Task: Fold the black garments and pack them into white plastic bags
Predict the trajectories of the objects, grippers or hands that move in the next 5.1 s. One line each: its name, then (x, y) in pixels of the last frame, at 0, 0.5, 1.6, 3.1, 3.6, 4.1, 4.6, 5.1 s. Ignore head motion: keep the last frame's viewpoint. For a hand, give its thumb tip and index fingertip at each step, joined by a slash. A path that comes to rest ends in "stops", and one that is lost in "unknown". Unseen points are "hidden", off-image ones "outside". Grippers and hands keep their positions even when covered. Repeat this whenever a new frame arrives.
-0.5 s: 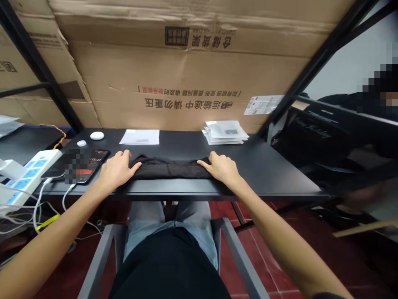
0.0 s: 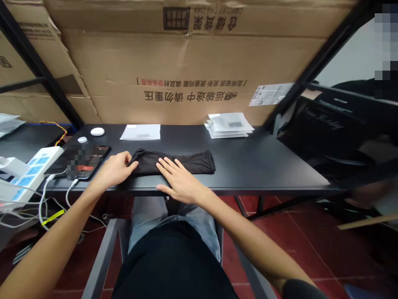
black garment: (172, 164) (187, 161) (187, 162) (186, 154) (209, 132) (177, 162) hidden hidden
white plastic bag: (141, 132) (141, 132) (141, 132) (145, 132) (176, 150) (179, 144) (182, 147) (178, 152)
left hand: (137, 161)/(129, 164) (179, 158)/(181, 152) (179, 164)/(183, 157) (139, 138)/(140, 136) (167, 155)/(170, 154) (162, 152)/(169, 150) (173, 152)/(176, 156) (171, 158)/(163, 169)
right hand: (155, 187)/(154, 165) (196, 155)/(188, 151) (199, 162)/(189, 153) (199, 160)/(186, 143) (206, 137)/(207, 122) (194, 161)/(171, 151) unknown

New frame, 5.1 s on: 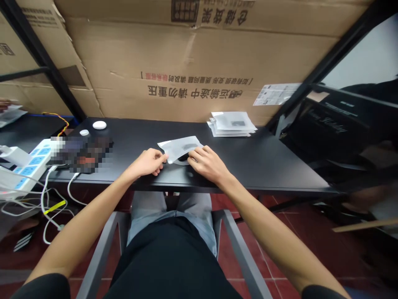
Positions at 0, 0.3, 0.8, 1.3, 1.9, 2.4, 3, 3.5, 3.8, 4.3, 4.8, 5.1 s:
white plastic bag: (180, 149) (182, 147) (176, 151) (178, 156) (233, 117) stops
left hand: (172, 155)/(164, 165) (178, 157)/(167, 164) (169, 158)/(155, 161) (175, 165)/(160, 164) (167, 163)/(161, 168) (142, 160)/(139, 156) (89, 156)/(58, 152) (84, 155)/(62, 156) (81, 153)/(64, 157) (85, 150)/(78, 145) (85, 154)/(64, 150) (84, 157)/(66, 154)
right hand: (192, 157)/(189, 163) (177, 162)/(176, 160) (191, 156)/(190, 160) (187, 169)/(178, 149) (227, 124)/(226, 114) (197, 158)/(194, 149) (195, 165)/(193, 154) stops

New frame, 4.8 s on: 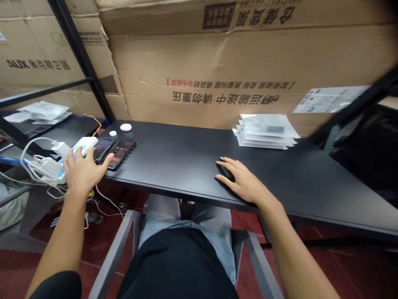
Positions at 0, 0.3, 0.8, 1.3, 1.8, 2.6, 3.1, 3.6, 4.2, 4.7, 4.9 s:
left hand: (112, 153)/(97, 147) (111, 155)/(98, 151) (113, 152)/(101, 147) (115, 148)/(103, 145) (115, 147)/(104, 141) (184, 166)/(180, 153) (184, 166)/(181, 153) (184, 166)/(180, 153) (139, 146)/(127, 137) (118, 145)/(105, 144) (117, 145)/(104, 144)

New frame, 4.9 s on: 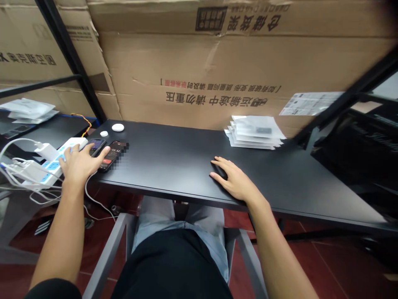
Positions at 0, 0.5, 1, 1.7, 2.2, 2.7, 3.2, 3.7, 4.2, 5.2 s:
black garment: hidden hidden hidden hidden hidden hidden hidden hidden (195, 166) (206, 171)
white plastic bag: (258, 127) (258, 127) (258, 127) (234, 132) (195, 157) (190, 158) (199, 159) (198, 161) (203, 160) (167, 145)
left hand: (108, 146)/(94, 145) (108, 146)/(91, 142) (178, 173)/(175, 158) (177, 171)/(173, 151) (184, 167)/(190, 167) (210, 175)/(210, 174) (176, 162)/(174, 168) (186, 167)/(182, 169) (193, 156)/(188, 157) (184, 145)/(182, 137)
right hand: (211, 173)/(210, 163) (211, 172)/(210, 162) (244, 145)/(242, 132) (242, 141)/(238, 137) (210, 171)/(201, 169) (217, 176)/(214, 180) (224, 171)/(225, 177) (224, 175)/(222, 176) (204, 171)/(193, 162) (228, 173)/(210, 170)

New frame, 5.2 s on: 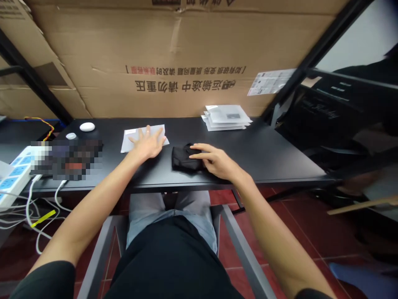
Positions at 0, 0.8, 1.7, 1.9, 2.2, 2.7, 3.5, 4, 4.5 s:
black garment: (186, 159) (192, 156) (177, 157) (174, 156) (168, 156) (167, 154) (170, 170) (175, 166) (166, 164)
white plastic bag: (144, 139) (142, 129) stops
left hand: (163, 136)/(160, 128) (190, 164)/(191, 151) (151, 159)/(152, 150) (144, 157)/(142, 155) (131, 153)/(127, 158) (128, 151)/(128, 147) (136, 158)/(137, 157) (149, 142)/(152, 135) unknown
right hand: (206, 157)/(190, 157) (205, 148)/(205, 146) (194, 158)/(194, 159) (194, 158)/(195, 160) (197, 156)/(199, 159) (202, 149)/(197, 139) (208, 159)/(209, 157) (204, 140)/(203, 139) (179, 171)/(175, 154)

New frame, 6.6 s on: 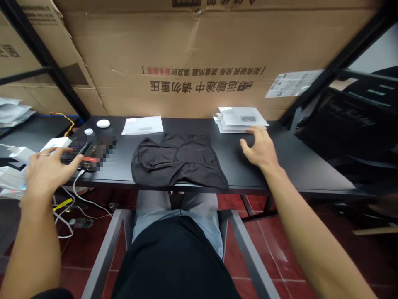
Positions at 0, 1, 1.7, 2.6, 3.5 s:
white plastic bag: (243, 117) (243, 117) (218, 114) (193, 149) (194, 148)
left hand: (83, 154)/(72, 150) (114, 143)/(103, 128) (175, 148)/(176, 128) (175, 157)/(181, 154) (187, 151)/(185, 156)
right hand: (242, 139)/(243, 128) (249, 128)/(252, 110) (231, 117)/(225, 115) (221, 155)/(215, 158) (216, 156)/(216, 162)

